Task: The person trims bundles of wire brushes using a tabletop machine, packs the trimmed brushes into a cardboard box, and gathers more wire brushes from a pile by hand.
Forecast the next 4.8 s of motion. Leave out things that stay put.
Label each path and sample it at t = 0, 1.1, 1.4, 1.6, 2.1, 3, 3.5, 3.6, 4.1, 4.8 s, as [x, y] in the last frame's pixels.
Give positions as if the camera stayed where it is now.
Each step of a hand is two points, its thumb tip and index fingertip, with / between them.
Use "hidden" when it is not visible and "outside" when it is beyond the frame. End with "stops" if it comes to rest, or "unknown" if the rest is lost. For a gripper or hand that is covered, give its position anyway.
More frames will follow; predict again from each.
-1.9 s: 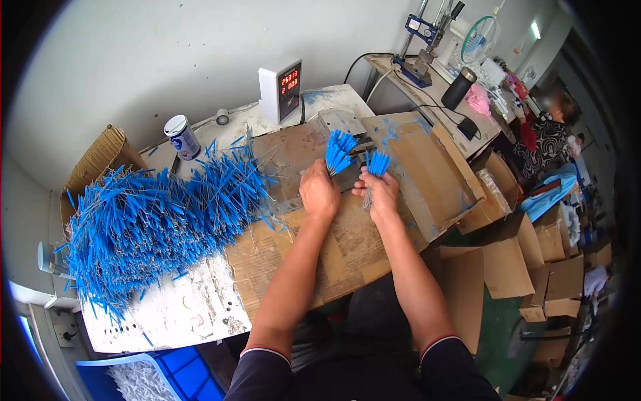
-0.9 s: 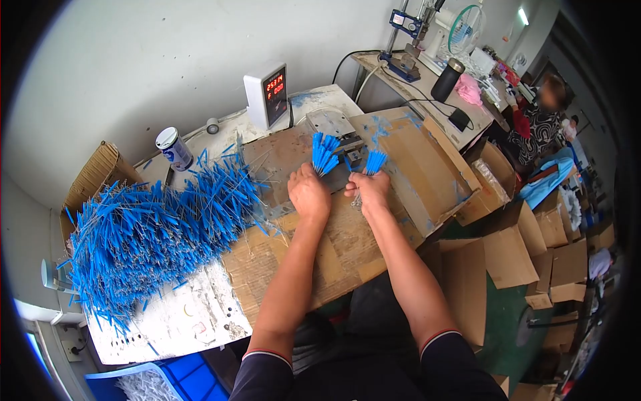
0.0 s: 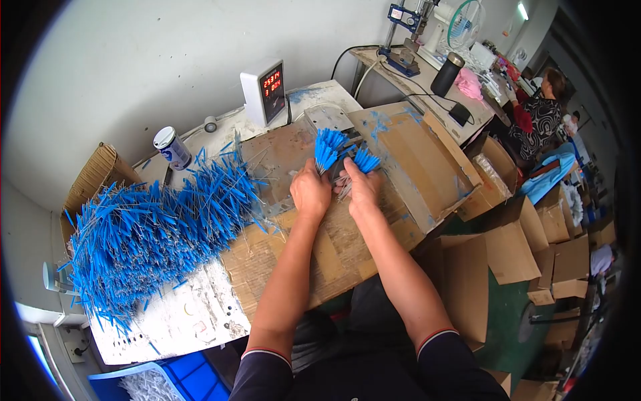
large bundle of blue wire brushes: [327, 155] [317, 152] [326, 153] [319, 150] [316, 148] [326, 151] [306, 150] [306, 150] [310, 151] [326, 154]
small bundle of blue wire brushes: [362, 167] [382, 162] [372, 153] [368, 157] [347, 179] [350, 182] [366, 166] [368, 164] [366, 163] [360, 173]
left hand: [322, 173]/[315, 167] [326, 167]/[327, 167] [331, 171]/[332, 173] [325, 165]/[328, 170] [325, 165]/[325, 166] [331, 166]/[328, 169] [315, 165]/[311, 164] [314, 165]/[311, 163] [307, 168]/[302, 164] [315, 174]/[314, 167]
right hand: [347, 157]/[347, 162] [363, 155]/[365, 157] [354, 149]/[356, 154] [353, 156]/[354, 161] [334, 182]/[332, 185] [340, 186]/[340, 180] [349, 171]/[354, 166] [349, 167]/[355, 163] [349, 164]/[356, 162] [350, 175]/[352, 172]

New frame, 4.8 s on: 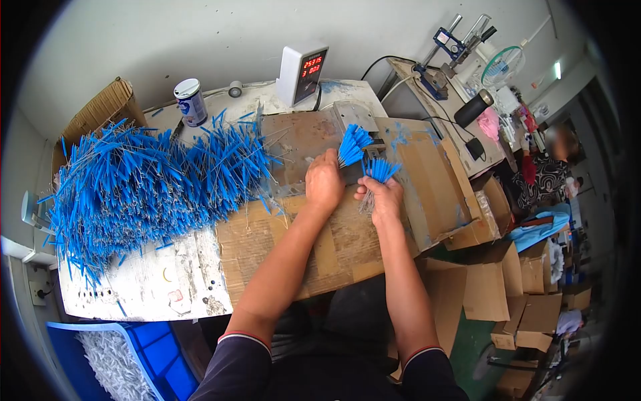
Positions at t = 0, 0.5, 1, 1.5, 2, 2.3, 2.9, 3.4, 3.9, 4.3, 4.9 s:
small bundle of blue wire brushes: [377, 177] [383, 175] [382, 168] [384, 175] [385, 177] [381, 177] [379, 171] [379, 166] [393, 181] [389, 187] [384, 169]
right hand: [366, 177]/[369, 174] [365, 171]/[372, 171] [364, 163]/[370, 164] [371, 170]/[373, 169] [369, 175]/[375, 174] [369, 178]/[373, 175] [364, 170]/[368, 169] [363, 163]/[369, 163] [375, 169]/[380, 172] [374, 178]/[378, 177] [366, 167]/[374, 168]

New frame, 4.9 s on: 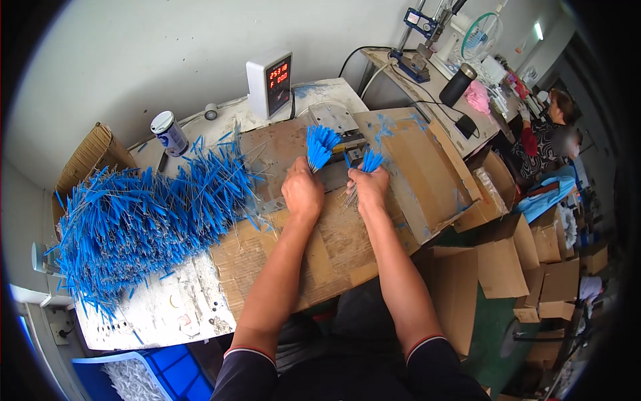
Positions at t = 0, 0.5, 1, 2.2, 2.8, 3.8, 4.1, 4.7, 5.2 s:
large bundle of blue wire brushes: [319, 152] [327, 154] [330, 155] [324, 153] [331, 155] [317, 152] [326, 154] [332, 159] [319, 153]

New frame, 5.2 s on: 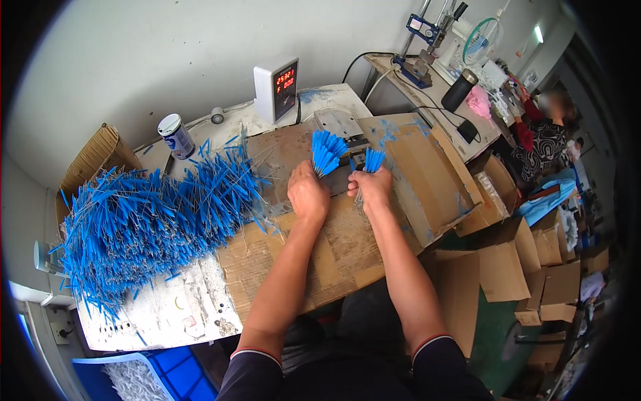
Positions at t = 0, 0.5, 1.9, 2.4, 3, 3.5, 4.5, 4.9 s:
large bundle of blue wire brushes: [325, 157] [332, 158] [326, 156] [327, 156] [332, 158] [339, 162] stops
small bundle of blue wire brushes: [371, 167] [376, 172] [364, 169] [366, 169] [370, 172] [380, 176] [370, 174] [372, 176]
right hand: [353, 172]/[360, 169] [358, 169]/[361, 170] [351, 171]/[355, 171] [351, 172]/[356, 170] [356, 173]/[360, 171] [358, 178]/[370, 178] [358, 175]/[361, 173] [357, 178]/[360, 176]

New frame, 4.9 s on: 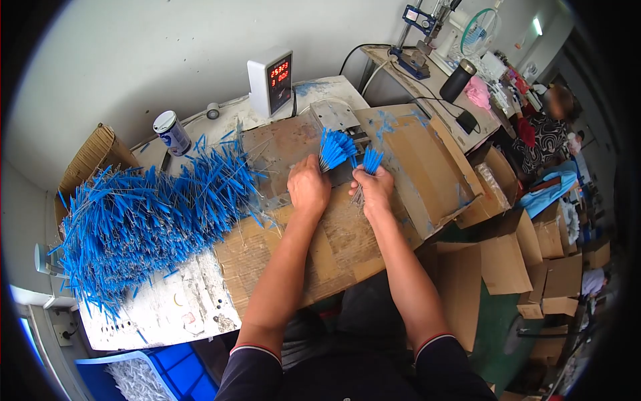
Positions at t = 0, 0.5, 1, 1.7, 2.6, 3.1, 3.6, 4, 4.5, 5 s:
large bundle of blue wire brushes: [334, 153] [318, 149] [326, 150] [335, 154] [327, 151] [330, 152] [321, 150] [321, 149] [330, 150] [335, 155]

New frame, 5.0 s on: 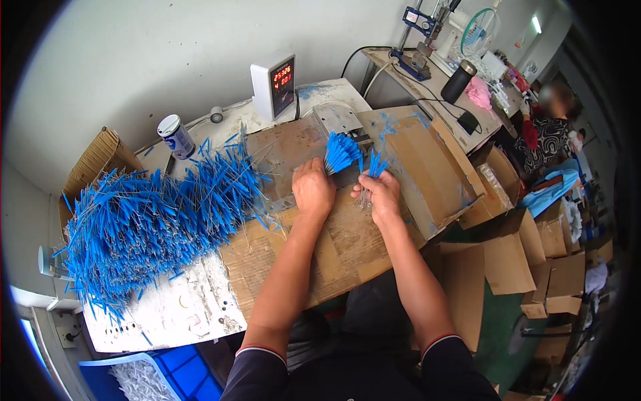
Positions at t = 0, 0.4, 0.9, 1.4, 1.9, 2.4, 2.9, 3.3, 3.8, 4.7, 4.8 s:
large bundle of blue wire brushes: [339, 157] [326, 151] [328, 152] [334, 153] [338, 157] [321, 152] [332, 152] [333, 153] [326, 151] [329, 152] [334, 153]
small bundle of blue wire brushes: [375, 171] [367, 168] [363, 163] [368, 165] [370, 169] stops
right hand: [361, 175]/[364, 173] [356, 174]/[357, 173] [354, 168]/[355, 171] [357, 170]/[360, 170] [360, 177]/[364, 176] [356, 169]/[362, 167] [359, 168]/[360, 167] [359, 171]/[361, 170] [357, 167]/[363, 164] stops

